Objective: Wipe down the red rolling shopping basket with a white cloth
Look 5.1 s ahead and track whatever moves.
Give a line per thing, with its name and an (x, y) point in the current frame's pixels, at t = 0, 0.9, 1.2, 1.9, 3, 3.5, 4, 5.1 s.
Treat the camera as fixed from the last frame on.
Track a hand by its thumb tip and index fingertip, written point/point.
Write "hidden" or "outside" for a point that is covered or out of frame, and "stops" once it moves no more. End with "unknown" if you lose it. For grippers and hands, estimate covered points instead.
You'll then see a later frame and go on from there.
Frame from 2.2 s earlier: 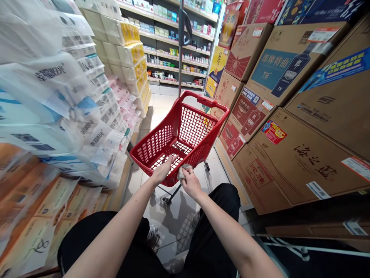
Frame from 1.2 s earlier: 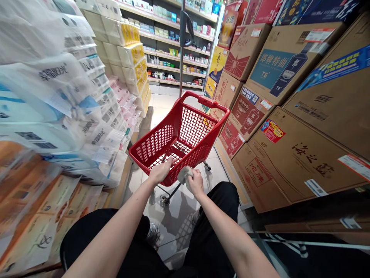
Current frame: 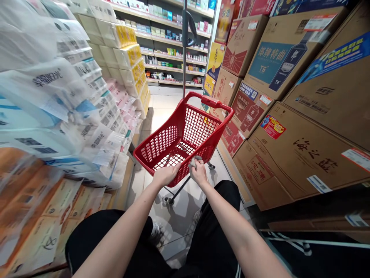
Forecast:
red rolling shopping basket: (184, 142) (183, 142) (184, 142) (184, 143) (184, 142) (182, 141) (180, 141) (174, 140)
white cloth: (195, 162) (199, 162) (201, 159) (206, 145) (209, 146) (207, 145) (199, 151) (200, 149)
left hand: (180, 165)/(176, 174) (182, 166)/(178, 172) (181, 166)/(177, 174) (182, 166)/(179, 174) (195, 172)/(191, 170) unknown
right hand: (194, 168)/(193, 160) (201, 163)/(198, 159) (200, 162)/(198, 159) (203, 150)/(204, 143) (204, 150)/(204, 146) (201, 152)/(202, 149) (196, 160)/(195, 156) (201, 158)/(199, 156)

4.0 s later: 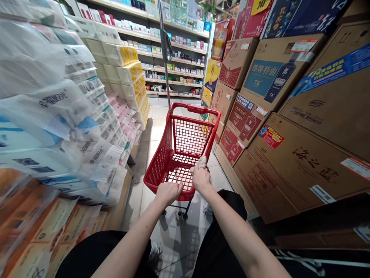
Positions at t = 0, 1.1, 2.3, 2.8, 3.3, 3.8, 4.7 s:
red rolling shopping basket: (182, 154) (176, 153) (178, 152) (177, 153) (178, 153) (178, 150) (174, 148)
white cloth: (201, 163) (202, 161) (204, 168) (203, 167) (202, 156) (196, 161) (196, 146)
left hand: (182, 185)/(177, 190) (180, 186)/(171, 197) (181, 183)/(174, 192) (179, 186)/(172, 195) (181, 187)/(173, 196) (193, 178)/(189, 186) (196, 176)/(196, 167)
right hand: (198, 173)/(198, 169) (203, 171)/(201, 168) (203, 179)/(205, 174) (201, 176)/(202, 173) (204, 165)/(207, 154) (194, 164)/(202, 155) (196, 153)/(201, 143)

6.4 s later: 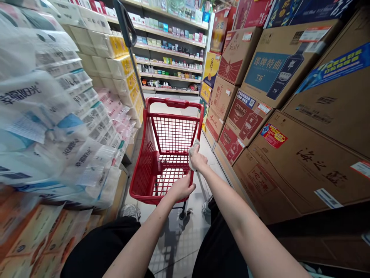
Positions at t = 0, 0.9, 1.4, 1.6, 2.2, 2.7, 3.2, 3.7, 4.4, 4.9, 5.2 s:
white cloth: hidden (197, 158) (198, 169) (201, 164) (203, 169) (204, 175) (200, 176) (181, 190) (196, 183) (179, 193) (191, 190)
left hand: (193, 185)/(193, 176) (166, 187)/(158, 195) (168, 189)/(161, 197) (174, 188)/(171, 193) (177, 189)/(172, 196) (175, 191)/(170, 200) (173, 188)/(167, 197) (174, 188)/(171, 194) (166, 182)/(160, 167) (164, 185)/(158, 168) (165, 187)/(160, 170)

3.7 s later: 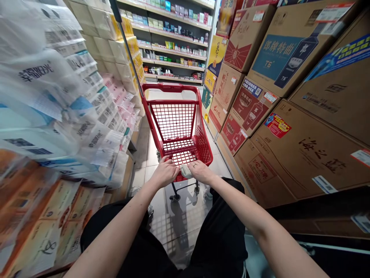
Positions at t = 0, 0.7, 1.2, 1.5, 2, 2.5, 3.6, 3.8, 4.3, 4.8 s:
red rolling shopping basket: (179, 135) (178, 136) (178, 137) (178, 138) (183, 139) (184, 139) stops
white cloth: (186, 171) (200, 166) (184, 174) (195, 172) (180, 179) (190, 177) (170, 166) (170, 164) (172, 168) (175, 162)
left hand: (180, 168)/(177, 174) (172, 163)/(167, 150) (170, 166)/(165, 150) (171, 168)/(167, 152) (173, 169)/(174, 157) (185, 180)/(188, 174) (179, 171)/(173, 173) (180, 170)/(172, 171) (173, 168)/(173, 174) (177, 162)/(171, 162)
right hand: (192, 169)/(191, 168) (205, 164)/(204, 164) (191, 172)/(190, 170) (200, 172)/(200, 170) (178, 182)/(184, 174) (194, 176)/(195, 171) (198, 165)/(203, 172) (193, 166)/(197, 173) (194, 165)/(197, 172) (192, 168)/(197, 173)

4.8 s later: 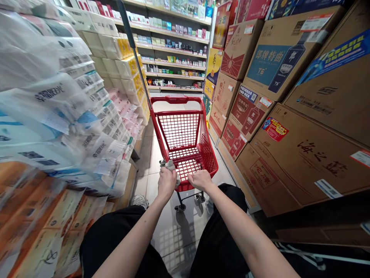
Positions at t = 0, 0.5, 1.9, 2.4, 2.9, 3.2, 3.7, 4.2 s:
red rolling shopping basket: (183, 145) (184, 145) (184, 143) (183, 143) (182, 143) (181, 142) (172, 143) (170, 144)
white cloth: (172, 169) (170, 159) (174, 154) (179, 157) (173, 151) (173, 150) (191, 162) (179, 154)
left hand: (174, 170)/(168, 170) (171, 158)/(165, 158) (178, 167)/(184, 162) (186, 168)/(188, 167) (180, 162)/(182, 157) (182, 160)/(184, 158) (193, 171)/(199, 163) (186, 162)/(188, 158)
right hand: (189, 175)/(194, 180) (191, 176)/(195, 180) (199, 173)/(204, 178) (196, 169)/(199, 175) (190, 179)/(195, 179) (197, 179)/(201, 178) (202, 176)/(206, 175) (204, 168)/(207, 171)

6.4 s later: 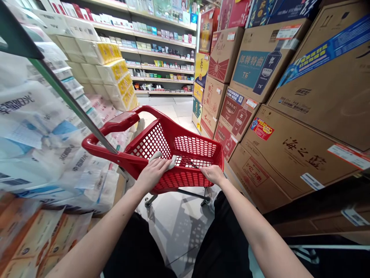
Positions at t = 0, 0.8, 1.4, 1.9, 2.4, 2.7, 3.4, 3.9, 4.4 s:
white cloth: (162, 159) (171, 160) (182, 163) (180, 159) (185, 162) (207, 154) (171, 165) (179, 164) (166, 166)
left hand: (166, 171)/(173, 162) (175, 170)/(182, 162) (181, 168)/(185, 165) (179, 159)/(182, 156) (179, 165)/(184, 155) (156, 164)/(158, 160) (153, 169)/(149, 170) (159, 169)/(154, 171) (158, 169)/(155, 171)
right hand: (202, 169)/(205, 175) (204, 166)/(207, 172) (210, 162)/(212, 167) (205, 161)/(204, 160) (188, 164)/(187, 156) (212, 161)/(210, 152) (176, 175)/(172, 164) (181, 170)/(180, 162) (172, 171)/(169, 164)

